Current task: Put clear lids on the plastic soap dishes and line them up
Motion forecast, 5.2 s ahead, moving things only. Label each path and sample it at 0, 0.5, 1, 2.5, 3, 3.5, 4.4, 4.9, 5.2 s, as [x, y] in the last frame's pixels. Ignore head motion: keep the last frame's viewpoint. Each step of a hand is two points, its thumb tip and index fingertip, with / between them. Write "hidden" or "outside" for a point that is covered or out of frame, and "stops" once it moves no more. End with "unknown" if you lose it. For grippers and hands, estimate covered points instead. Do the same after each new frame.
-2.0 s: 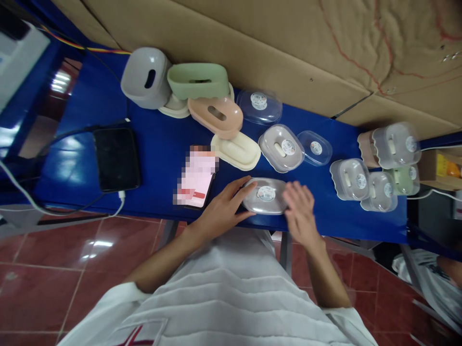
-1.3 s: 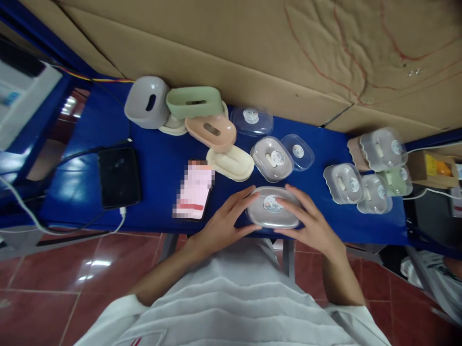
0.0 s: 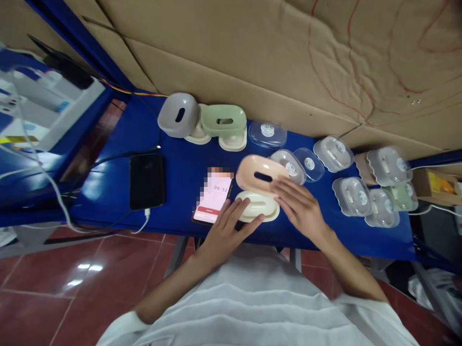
peach slotted soap tray: [262, 176] [259, 205] [266, 212] [326, 178] stops
clear lid with sticker: [309, 164] [309, 164] [309, 164] [326, 176] stops
green slotted soap tray: [223, 120] [223, 120] [223, 120] [223, 120] [231, 126] [269, 192] [281, 210] [263, 212] [261, 211]
cream soap dish base: [232, 141] [232, 141] [232, 141] [240, 142] [241, 150] hidden hidden hidden hidden
clear lid with sticker: [267, 133] [267, 133] [267, 133] [267, 133] [267, 133] [267, 133] [267, 133] [265, 133] [254, 139]
left hand: [241, 223]/[262, 216] [248, 225]/[260, 216] [254, 228]/[265, 223] [233, 157]/[237, 149] [227, 137]/[233, 131] [248, 206]/[263, 203] [265, 227]/[274, 223] [252, 227]/[260, 223] [251, 227]/[259, 223]
right hand: [277, 201]/[266, 186] [273, 230]/[265, 219] [308, 177]/[315, 162] [304, 195]/[313, 176] [259, 184]/[246, 169] [275, 220]/[274, 208] [284, 232]/[283, 223] [266, 150]/[261, 124] [257, 145]/[253, 130]

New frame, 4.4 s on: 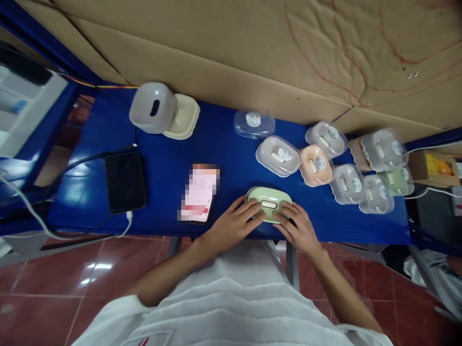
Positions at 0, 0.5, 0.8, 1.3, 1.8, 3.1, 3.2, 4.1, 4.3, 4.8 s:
green slotted soap tray: [269, 204] [250, 207] [248, 206] [251, 200] [254, 202] [331, 145] [333, 141] stops
clear lid with sticker: [254, 123] [251, 122] [238, 130] [254, 197] [255, 200] [334, 142] [336, 138] stops
clear lid with sticker: hidden hidden hidden [231, 149] [231, 149] [237, 151] [238, 150] [259, 181] [276, 182] [296, 185]
cream soap dish base: [182, 117] [182, 117] [182, 117] [182, 117] [182, 117] [182, 117] [182, 117] [185, 112] [208, 127] [256, 190]
left hand: [255, 222]/[264, 217] [241, 223]/[249, 218] [240, 223]/[248, 219] [242, 217]/[239, 204] [244, 217]/[248, 201] [233, 164]/[242, 139] [234, 163]/[242, 138] [197, 136]/[193, 121] [205, 146]/[213, 137] [235, 199]/[246, 194]
right hand: [276, 225]/[274, 217] [254, 141]/[246, 113] [243, 137]/[237, 120] [265, 218]/[254, 211] [264, 222]/[255, 215] [321, 159]/[341, 144] [323, 157]/[347, 140] [268, 203]/[262, 191] [279, 204]/[276, 191] [279, 212]/[275, 198]

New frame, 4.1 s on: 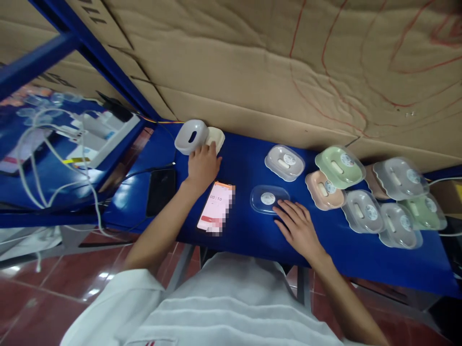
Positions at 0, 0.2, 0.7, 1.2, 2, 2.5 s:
clear lid with sticker: [269, 199] [286, 201] [304, 206] [305, 206] [304, 206] [265, 212]
cream soap dish base: [214, 140] [229, 152] [267, 208] [262, 206] hidden hidden
gray slotted soap tray: [191, 136] [191, 136] [191, 136] [229, 153] [262, 209] [263, 214]
left hand: [221, 158]/[219, 147] [226, 166]/[232, 159] [246, 214]/[257, 210] [221, 172]/[225, 167] [250, 224]/[258, 221] [253, 225]/[262, 203]
right hand: [277, 222]/[272, 209] [288, 224]/[286, 211] [288, 232]/[284, 217] [286, 230]/[291, 213] [287, 227]/[284, 212] [276, 233]/[268, 217]

